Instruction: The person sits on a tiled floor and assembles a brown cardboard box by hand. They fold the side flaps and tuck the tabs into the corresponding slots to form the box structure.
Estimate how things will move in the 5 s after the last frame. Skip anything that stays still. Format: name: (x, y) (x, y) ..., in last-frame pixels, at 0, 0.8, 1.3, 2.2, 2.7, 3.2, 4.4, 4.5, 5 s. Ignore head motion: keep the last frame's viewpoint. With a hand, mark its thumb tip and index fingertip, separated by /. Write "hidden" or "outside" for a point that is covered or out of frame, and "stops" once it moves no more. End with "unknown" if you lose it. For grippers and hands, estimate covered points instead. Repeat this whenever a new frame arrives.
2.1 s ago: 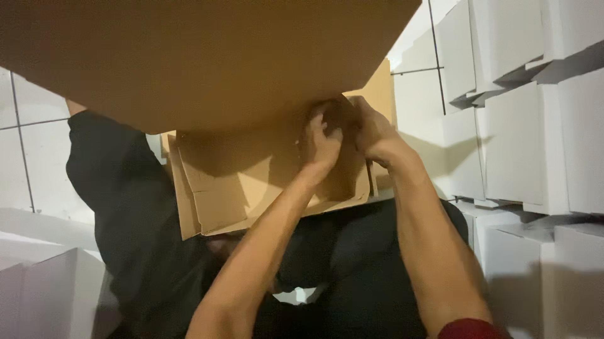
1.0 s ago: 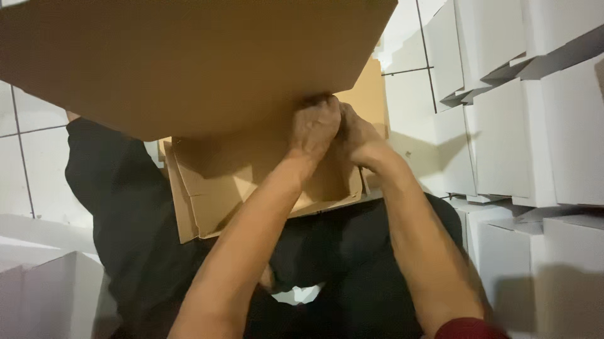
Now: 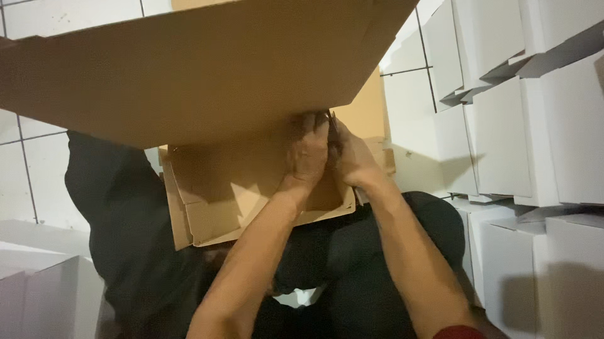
brown cardboard box with lid: (253, 148) (254, 146) (256, 148) (264, 148) (265, 146) (262, 143) (284, 117) (282, 117) (278, 121)
left hand: (321, 127)/(326, 117) (321, 133)/(313, 111) (325, 130)/(318, 116) (331, 132)/(330, 137) (332, 148)/(338, 137) (335, 141)/(342, 143) (211, 196)/(209, 185) (212, 197)/(215, 189) (216, 201)/(218, 195)
right hand: (328, 145)/(324, 119) (332, 145)/(323, 123) (330, 152)/(318, 128) (337, 130)/(341, 129) (336, 150)/(333, 142) (331, 146)/(328, 132) (240, 202)/(240, 194) (231, 201)/(232, 194) (231, 200)/(228, 195)

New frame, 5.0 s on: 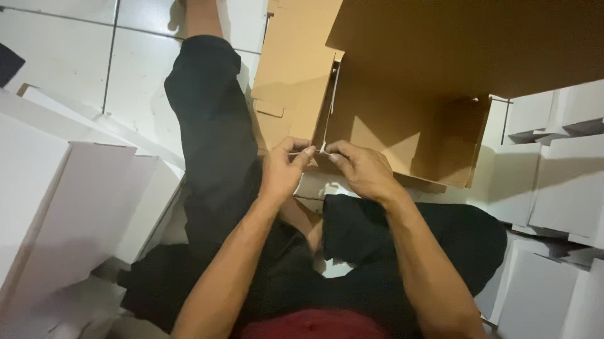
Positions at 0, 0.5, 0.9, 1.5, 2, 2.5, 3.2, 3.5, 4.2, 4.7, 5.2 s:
left hand: (311, 150)/(311, 146) (314, 150)/(308, 142) (313, 152)/(310, 144) (308, 156)/(308, 144) (309, 149)/(308, 139) (308, 151)/(310, 140) (298, 161)/(306, 158) (294, 156)/(300, 158) (303, 156)/(307, 162) (295, 159)/(296, 162) (303, 157)/(307, 157)
right hand: (334, 153)/(325, 149) (333, 154)/(327, 150) (329, 151)/(326, 148) (323, 150)/(325, 148) (329, 142)/(325, 144) (304, 158)/(314, 137) (337, 168)/(324, 155) (341, 169)/(327, 168) (345, 169)/(329, 159) (345, 168)/(327, 164) (345, 165)/(342, 153)

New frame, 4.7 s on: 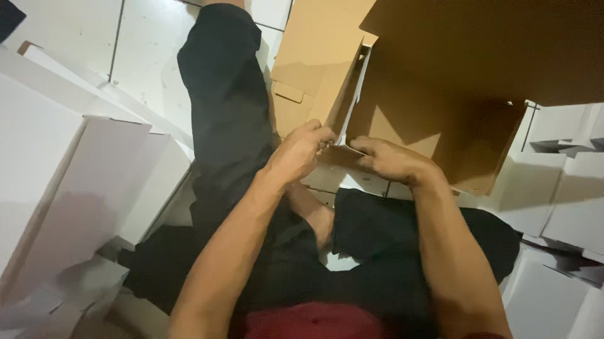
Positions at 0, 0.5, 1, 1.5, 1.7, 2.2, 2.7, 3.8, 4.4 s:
brown cardboard box with lid: (439, 92) (438, 91) (443, 95) (444, 93) (446, 94) (445, 95) (446, 98) (451, 105) (413, 101)
left hand: (313, 149)/(316, 152) (321, 147)/(326, 148) (322, 151)/(328, 146) (340, 138)/(330, 102) (341, 137)/(340, 117) (353, 148)/(345, 126) (346, 148)/(341, 126) (361, 146)/(356, 85) (323, 79)/(319, 83)
right hand: (365, 163)/(346, 157) (361, 158)/(359, 146) (359, 163)/(349, 146) (359, 165)/(349, 150) (341, 159)/(340, 149) (345, 154)/(345, 149) (349, 154)/(345, 150) (370, 103)/(359, 101) (506, 130)/(535, 119)

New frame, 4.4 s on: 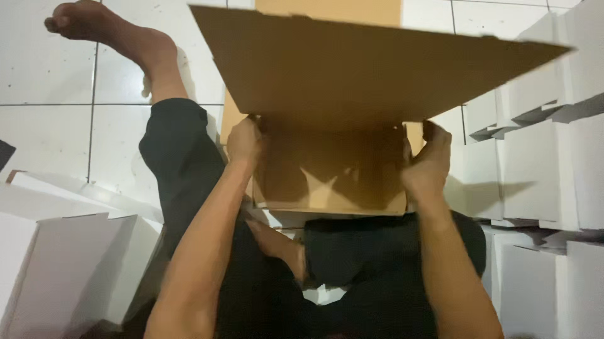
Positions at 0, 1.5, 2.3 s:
brown cardboard box with lid: (330, 134) (327, 110) (322, 113)
left hand: (258, 135)/(258, 138) (241, 95)/(197, 59) (244, 93)/(239, 90)
right hand: (408, 137)/(427, 122) (421, 102)/(448, 77) (422, 96)/(419, 74)

